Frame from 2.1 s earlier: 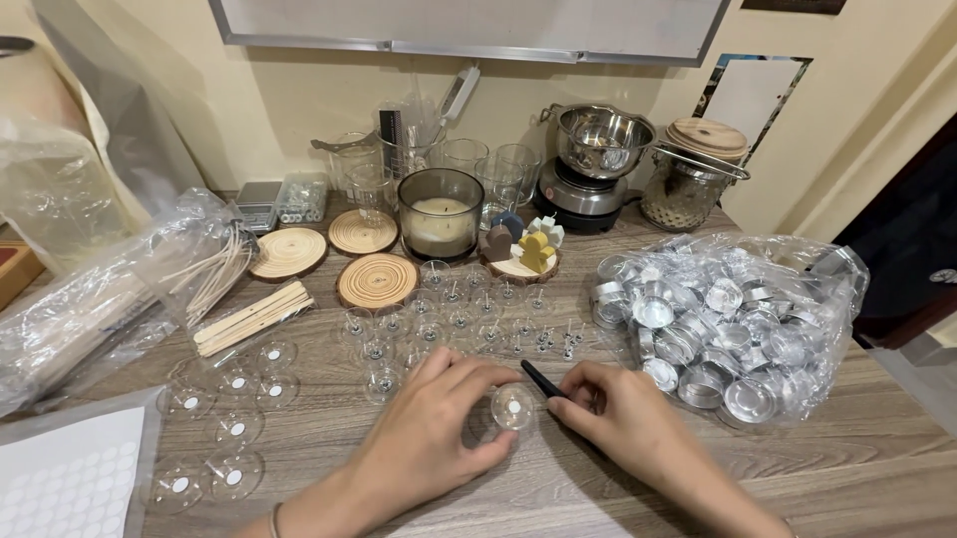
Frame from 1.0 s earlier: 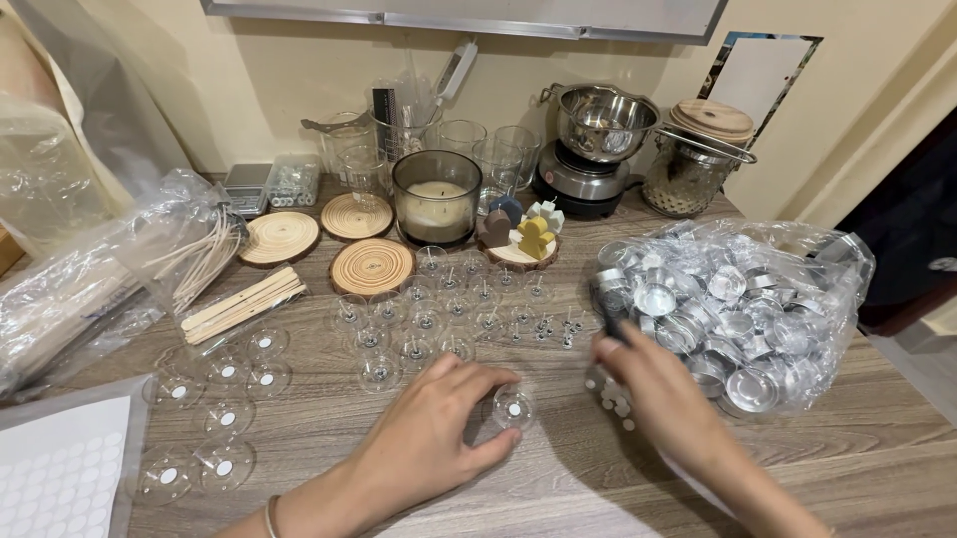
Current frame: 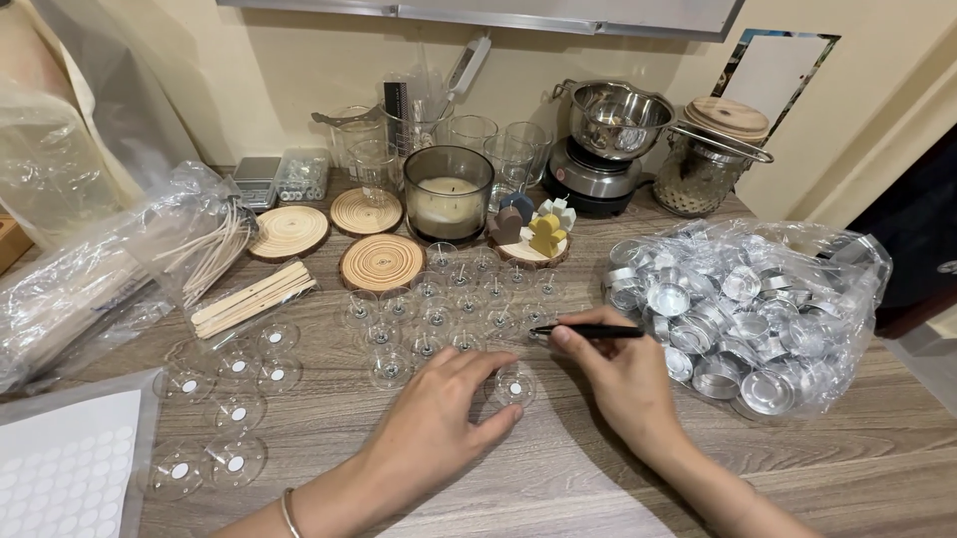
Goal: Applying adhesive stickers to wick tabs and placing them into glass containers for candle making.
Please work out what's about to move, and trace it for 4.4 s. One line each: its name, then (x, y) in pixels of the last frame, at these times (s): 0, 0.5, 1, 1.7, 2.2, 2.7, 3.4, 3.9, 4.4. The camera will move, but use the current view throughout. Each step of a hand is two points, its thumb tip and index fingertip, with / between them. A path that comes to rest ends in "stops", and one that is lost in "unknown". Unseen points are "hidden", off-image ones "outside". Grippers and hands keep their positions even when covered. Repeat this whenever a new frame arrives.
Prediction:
black tweezers: (592, 330) (600, 391) (588, 398) (585, 404) (674, 347) (667, 352) (668, 343) (661, 366) (641, 389)
clear tealight cup: (514, 387) (515, 396) (513, 399) (515, 398) (502, 367) (494, 347) stops
clear tealight cup: (275, 336) (275, 336) (275, 336) (275, 336) (275, 336) (378, 367) (535, 415) (601, 421) (538, 417)
short wick with metal tab: (534, 335) (522, 397) (519, 401) (520, 401) (502, 369) (494, 349) stops
white round sticker backing: hidden hidden hidden hidden hidden hidden (544, 411) (601, 421) (543, 420)
left hand: (515, 414)/(511, 352) (517, 426)/(516, 364) (516, 431)/(518, 366) (520, 426)/(518, 365) (508, 386)/(495, 341) (318, 323)/(278, 283) (551, 442)/(549, 374) (585, 479)/(558, 393) (549, 449)/(538, 391)
right hand: (559, 338)/(561, 331) (570, 402)/(566, 392) (556, 409)/(552, 402) (545, 412)/(550, 396) (641, 340)/(632, 336) (640, 348)/(629, 341) (642, 340)/(630, 324) (627, 384)/(617, 364) (614, 408)/(612, 386)

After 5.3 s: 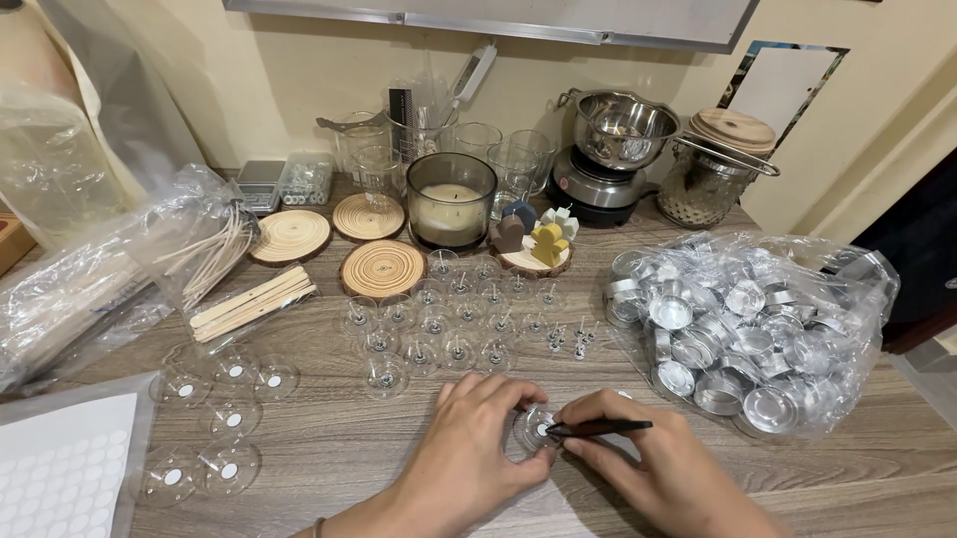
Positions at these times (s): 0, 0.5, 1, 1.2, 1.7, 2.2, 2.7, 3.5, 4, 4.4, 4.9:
black tweezers: (601, 427) (597, 429) (675, 373) (664, 378) (693, 363) (680, 364) (679, 359) (664, 364) (692, 346) (636, 355) (640, 351)
clear tealight cup: (537, 427) (535, 429) (524, 414) stops
white round sticker backing: (541, 429) (541, 431) (602, 396) (609, 396) (629, 400) stops
left hand: (542, 462)/(533, 403) (536, 462)/(532, 402) (527, 446)/(524, 389) (519, 436)/(514, 373) (338, 351)/(336, 340) (490, 438)/(486, 399) (514, 452)/(501, 405) (607, 463)/(600, 414) (610, 459)/(602, 410) (556, 417)/(539, 391) (532, 453)/(501, 377)
right hand: (573, 453)/(568, 426) (570, 453)/(567, 426) (634, 396)/(636, 381) (632, 400)/(633, 380) (661, 387)/(656, 368) (651, 383)/(648, 366) (654, 380)/(651, 369) (641, 386)/(638, 368) (652, 372)/(648, 353) (605, 364)/(612, 353) (609, 361)/(613, 353)

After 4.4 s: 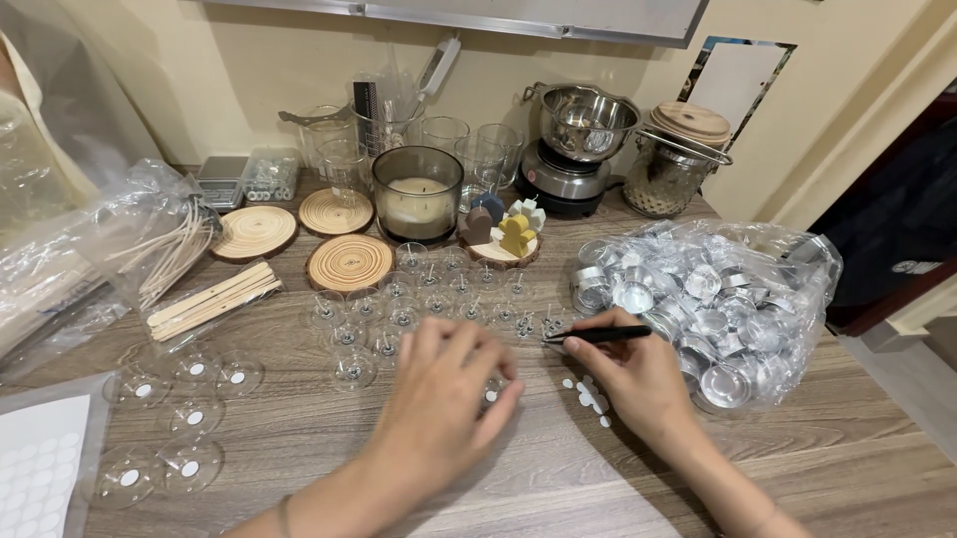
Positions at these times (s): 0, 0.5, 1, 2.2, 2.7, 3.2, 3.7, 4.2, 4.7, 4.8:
black tweezers: (600, 335) (604, 331) (567, 385) (557, 391) (555, 388) (553, 388) (601, 377) (648, 344) stops
clear tealight cup: (492, 392) (493, 392) (492, 395) (487, 395) (487, 393) (487, 393) (462, 404) (403, 364) stops
clear tealight cup: (239, 377) (239, 377) (239, 377) (239, 377) (239, 377) (239, 377) (239, 377) (239, 377) (236, 363) (289, 334)
short wick with metal tab: (544, 342) (549, 338) (494, 397) (490, 397) (491, 395) (491, 397) (463, 404) (404, 366) stops
left hand: (521, 395)/(506, 371) (499, 431)/(470, 360) (490, 429)/(473, 373) (487, 426)/(471, 375) (489, 426)/(471, 374) (488, 425)/(474, 367) (469, 420)/(453, 375) (400, 373)/(370, 297) (224, 389)/(218, 357) (303, 352)/(279, 315)
right hand: (571, 345)/(578, 334) (574, 342)/(579, 334) (534, 401)/(536, 390) (522, 404)/(526, 388) (520, 402)/(523, 384) (514, 403)/(519, 384) (548, 393)/(556, 374) (609, 352)/(612, 339) stops

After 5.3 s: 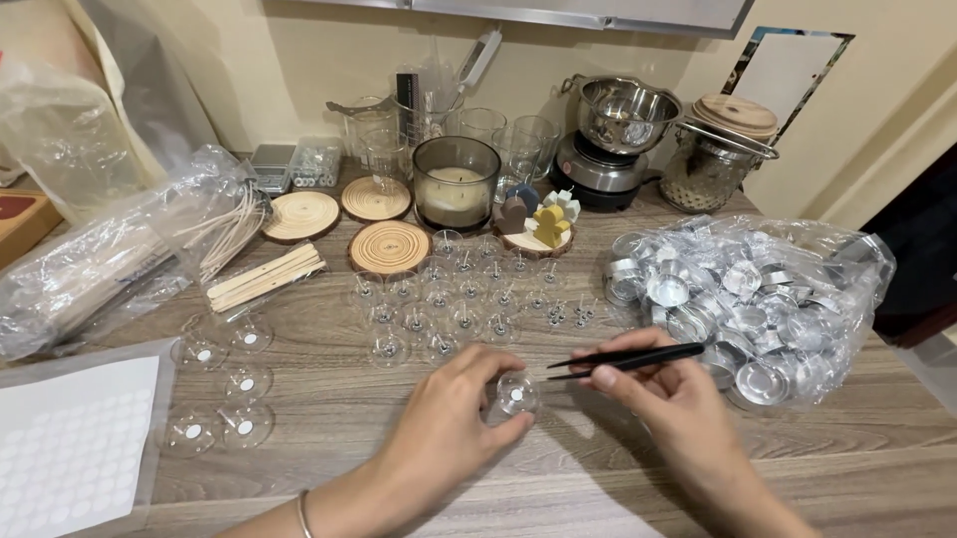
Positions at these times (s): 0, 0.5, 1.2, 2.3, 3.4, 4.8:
black tweezers: (628, 360) (585, 393) (594, 382) (647, 325) (600, 393) (595, 397)
short wick with metal tab: (555, 320) (555, 320) (555, 320) (555, 320) (529, 398) (530, 401)
white round sticker backing: (516, 395) (527, 398) (537, 393) (617, 372) hidden hidden
right hand: (604, 373)/(604, 355) (557, 417)/(556, 387) (564, 401)/(560, 384) (612, 336)/(621, 330) (564, 405)/(571, 398) (560, 410)/(568, 392)

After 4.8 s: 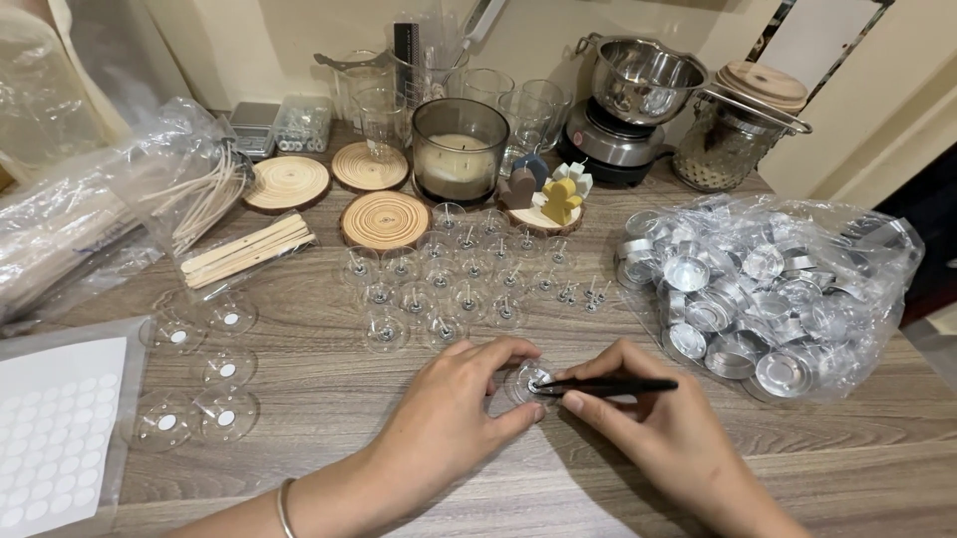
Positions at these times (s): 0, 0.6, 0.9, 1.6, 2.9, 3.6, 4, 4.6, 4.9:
black tweezers: (607, 386) (652, 344) (658, 333) (655, 336) (643, 331) (597, 394) stops
clear tealight cup: (529, 384) (476, 326) stops
clear tealight cup: (230, 317) (230, 317) (230, 317) (215, 312) (531, 388) stops
short wick with metal tab: (534, 387) (477, 329) stops
left hand: (539, 418)/(534, 354) (471, 352)/(451, 279) (311, 258)/(289, 229) (199, 348)/(215, 295) (546, 430)/(536, 369) (540, 432)/(538, 375) stops
right hand: (569, 400)/(576, 380) (608, 345)/(619, 339) (624, 342)/(629, 334) (617, 347)/(627, 336) (620, 355)/(613, 335) (572, 425)/(566, 397) (569, 426)/(565, 394) (567, 421)/(560, 392) (568, 414)/(562, 388)

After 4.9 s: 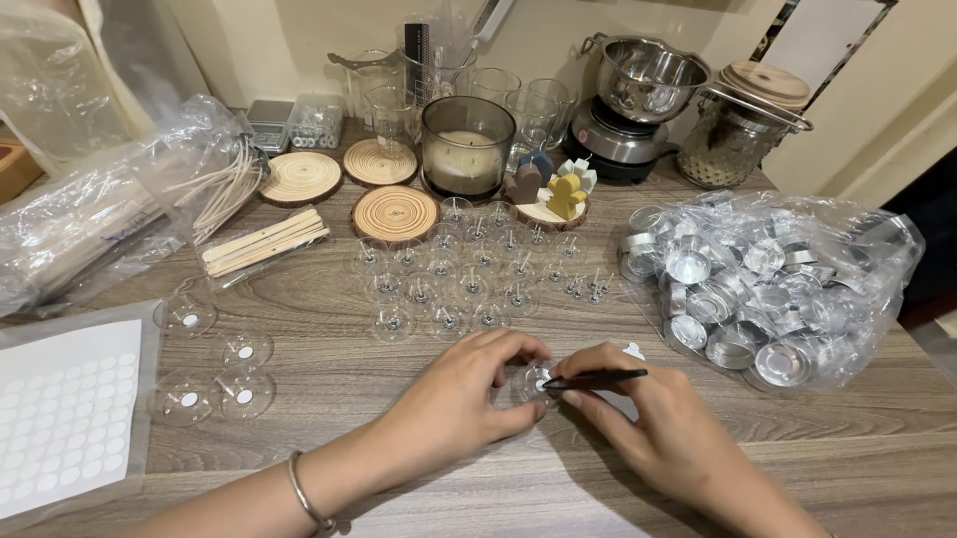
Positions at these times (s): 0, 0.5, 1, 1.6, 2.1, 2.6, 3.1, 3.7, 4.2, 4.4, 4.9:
black tweezers: (597, 378) (626, 333) (661, 319) (685, 315) (674, 317) (668, 312) (677, 306) (692, 308) (671, 313) (673, 316) (666, 293)
clear tealight cup: (535, 383) (544, 379) (536, 378) (524, 370) stops
white round sticker backing: (544, 375) (557, 359) (578, 350) (626, 347) (629, 357) (621, 354) (628, 353) (644, 366) (633, 367) (638, 373) (638, 373)
left hand: (541, 414)/(542, 360) (544, 410)/(547, 351) (539, 407)/(543, 344) (522, 395)/(529, 326) (522, 392)/(527, 320) (285, 299)/(290, 280) (390, 313)/(392, 289) (501, 384)/(501, 370) (619, 396)/(608, 362) (626, 398)/(614, 364) (611, 383)/(613, 351)
right hand: (571, 401)/(566, 376) (592, 359)/(592, 341) (628, 332)/(628, 313) (655, 336)/(657, 315) (654, 343)/(647, 314) (652, 332)/(641, 313) (664, 321)/(649, 308) (682, 316)/(665, 311) (661, 326)/(651, 317) (664, 323)/(652, 314) (646, 303)/(647, 290)

